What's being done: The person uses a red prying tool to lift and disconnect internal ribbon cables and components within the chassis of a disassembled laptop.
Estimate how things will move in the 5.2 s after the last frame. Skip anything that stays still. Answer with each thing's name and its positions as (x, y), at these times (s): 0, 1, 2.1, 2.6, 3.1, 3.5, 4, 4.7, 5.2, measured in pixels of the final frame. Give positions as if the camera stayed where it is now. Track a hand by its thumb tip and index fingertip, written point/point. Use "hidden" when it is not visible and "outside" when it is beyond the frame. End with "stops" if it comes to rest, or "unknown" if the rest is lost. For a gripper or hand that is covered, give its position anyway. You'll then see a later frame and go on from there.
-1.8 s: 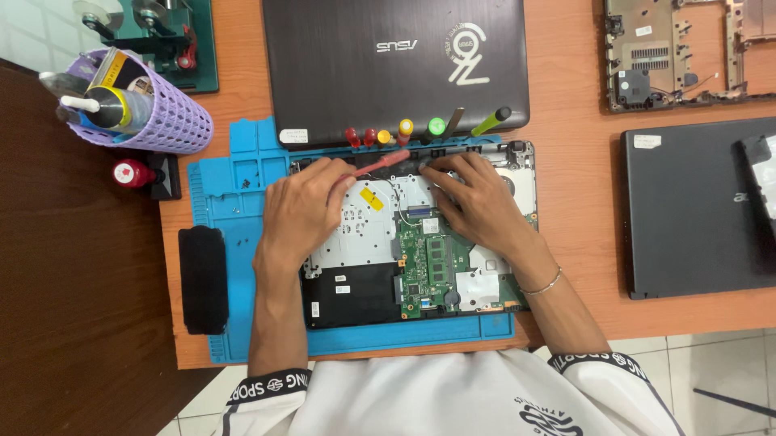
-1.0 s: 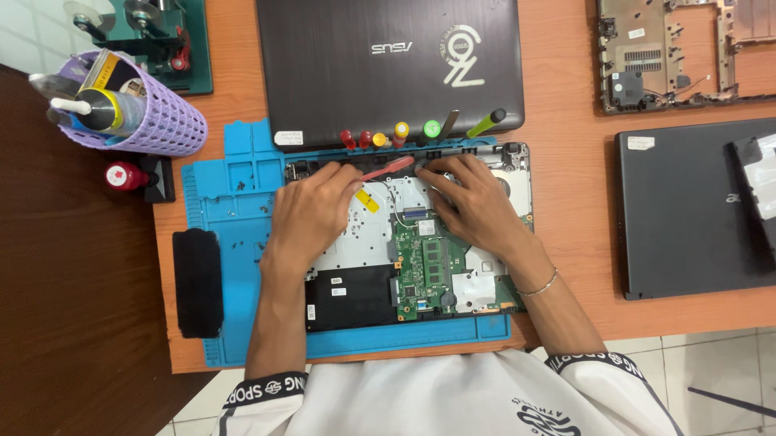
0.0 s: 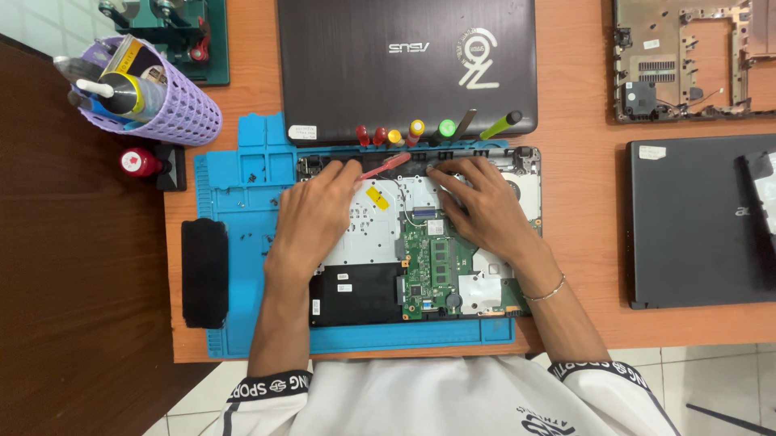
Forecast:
red toothbrush-like tool: (375, 171) (357, 169) (334, 171) (341, 174) (345, 172) (336, 177) (327, 181) (323, 177) (308, 175)
left hand: (359, 180)/(350, 181) (340, 177)/(335, 178) (318, 183)/(316, 177) (323, 184)/(321, 183) (331, 182)/(326, 180) (322, 185)/(316, 188) (311, 189)/(307, 188) (309, 185)/(302, 185) (292, 188)/(290, 185)

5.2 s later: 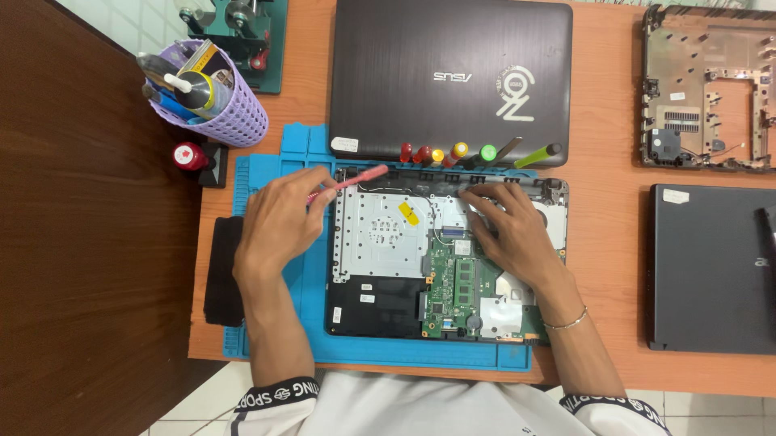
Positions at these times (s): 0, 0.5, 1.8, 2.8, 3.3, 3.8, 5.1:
red toothbrush-like tool: (348, 182) (363, 187) (377, 183) (380, 187) (380, 184) (371, 188) (393, 189)
left hand: (333, 192)/(330, 189) (348, 193)/(341, 194) (362, 189)/(356, 190) (364, 194)/(358, 193) (366, 190)/(360, 187) (358, 193)/(353, 192) (375, 189)/(373, 192)

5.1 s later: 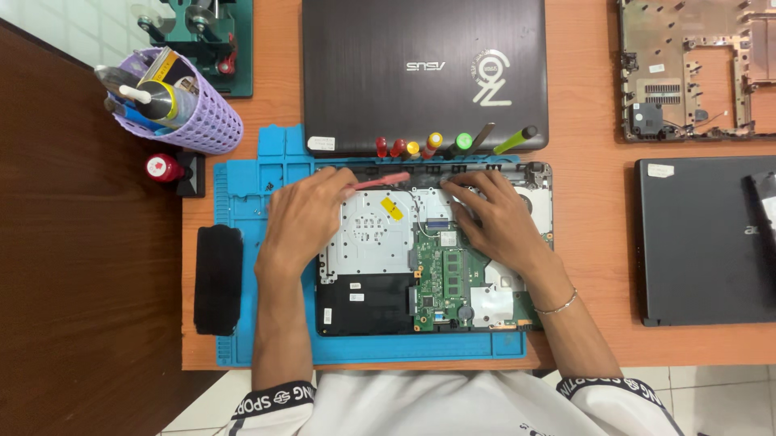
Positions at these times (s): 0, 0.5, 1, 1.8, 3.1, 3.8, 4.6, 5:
red toothbrush-like tool: (369, 183) (388, 188) (384, 178) (376, 176) (373, 180) (375, 178) (396, 183) (399, 182)
left hand: (350, 184)/(349, 188) (368, 189)/(363, 191) (367, 186)/(362, 186) (357, 182)/(354, 181) (354, 184)/(350, 183) (355, 185)/(352, 183) (378, 188)/(373, 188) (380, 187)/(376, 189)

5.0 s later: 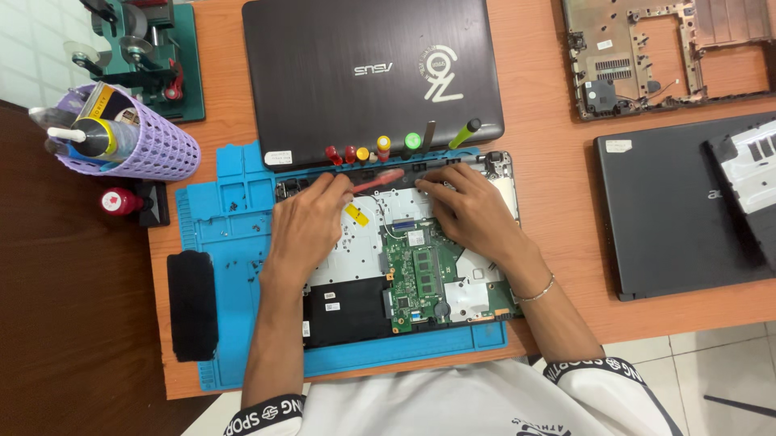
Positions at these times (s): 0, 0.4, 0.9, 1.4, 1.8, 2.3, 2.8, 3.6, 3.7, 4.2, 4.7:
red toothbrush-like tool: (366, 185) (374, 188) (391, 185) (393, 183) (405, 184) (423, 180) (430, 177) (454, 175) (455, 170) (455, 171) (458, 165)
left hand: (347, 193)/(345, 195) (357, 195)/(351, 195) (373, 191)/(366, 190) (373, 192)/(370, 187) (386, 192)/(381, 192) (403, 187)/(400, 188) (409, 186)/(407, 185) (437, 177)/(433, 178) (438, 173)/(437, 172) stops
right hand: (437, 204)/(420, 183) (442, 212)/(426, 193) (465, 212)/(452, 190) (472, 213)/(461, 193) (479, 208)/(471, 188) (489, 205)/(481, 189) (495, 206)/(489, 188) stops

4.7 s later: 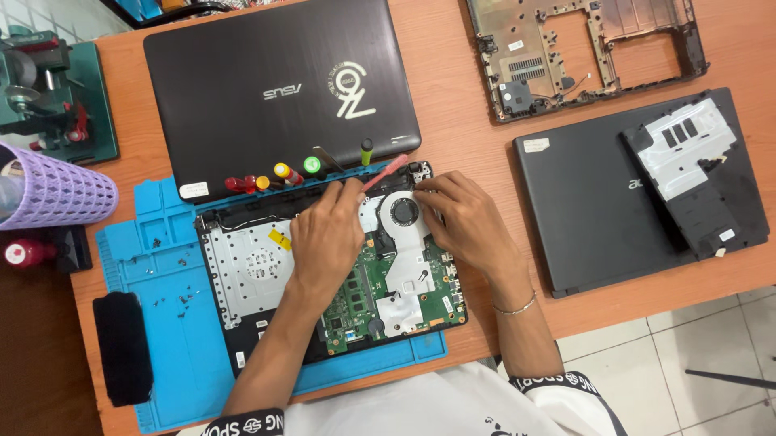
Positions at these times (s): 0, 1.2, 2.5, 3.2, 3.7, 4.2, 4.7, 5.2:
red toothbrush-like tool: (376, 179) (383, 179) (378, 191) (349, 199) (359, 202) (346, 202) (355, 204) (346, 205)
left hand: (362, 190)/(360, 189) (372, 190)/(365, 187) (359, 200)/(360, 195) (333, 209)/(330, 212) (337, 211)/(339, 209) (322, 221)/(323, 220) (335, 217)/(332, 218) (325, 218)/(321, 222)

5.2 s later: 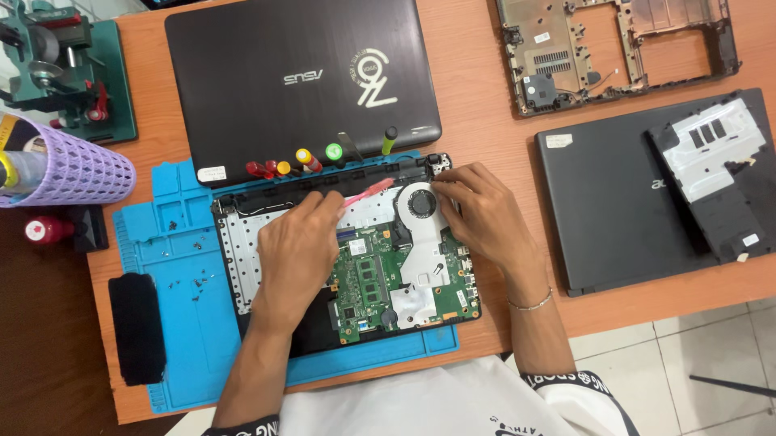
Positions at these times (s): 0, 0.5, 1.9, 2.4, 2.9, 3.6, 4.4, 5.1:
red toothbrush-like tool: (359, 196) (355, 200) (381, 183) (384, 183) (349, 198) (337, 202) (356, 185) (341, 195)
left hand: (338, 209)/(334, 213) (338, 213)/(337, 212) (358, 194)/(358, 195) (357, 195)/(359, 196) (328, 213)/(326, 213) (319, 214)/(316, 219) (338, 195)/(341, 190) (323, 204)/(325, 201)
right hand: (442, 199)/(435, 186) (442, 199)/(435, 186) (439, 201)/(434, 188) (439, 203)/(432, 188) (419, 205)/(413, 183) (408, 207)/(400, 186) (412, 197)/(405, 184) (408, 200)/(400, 184)

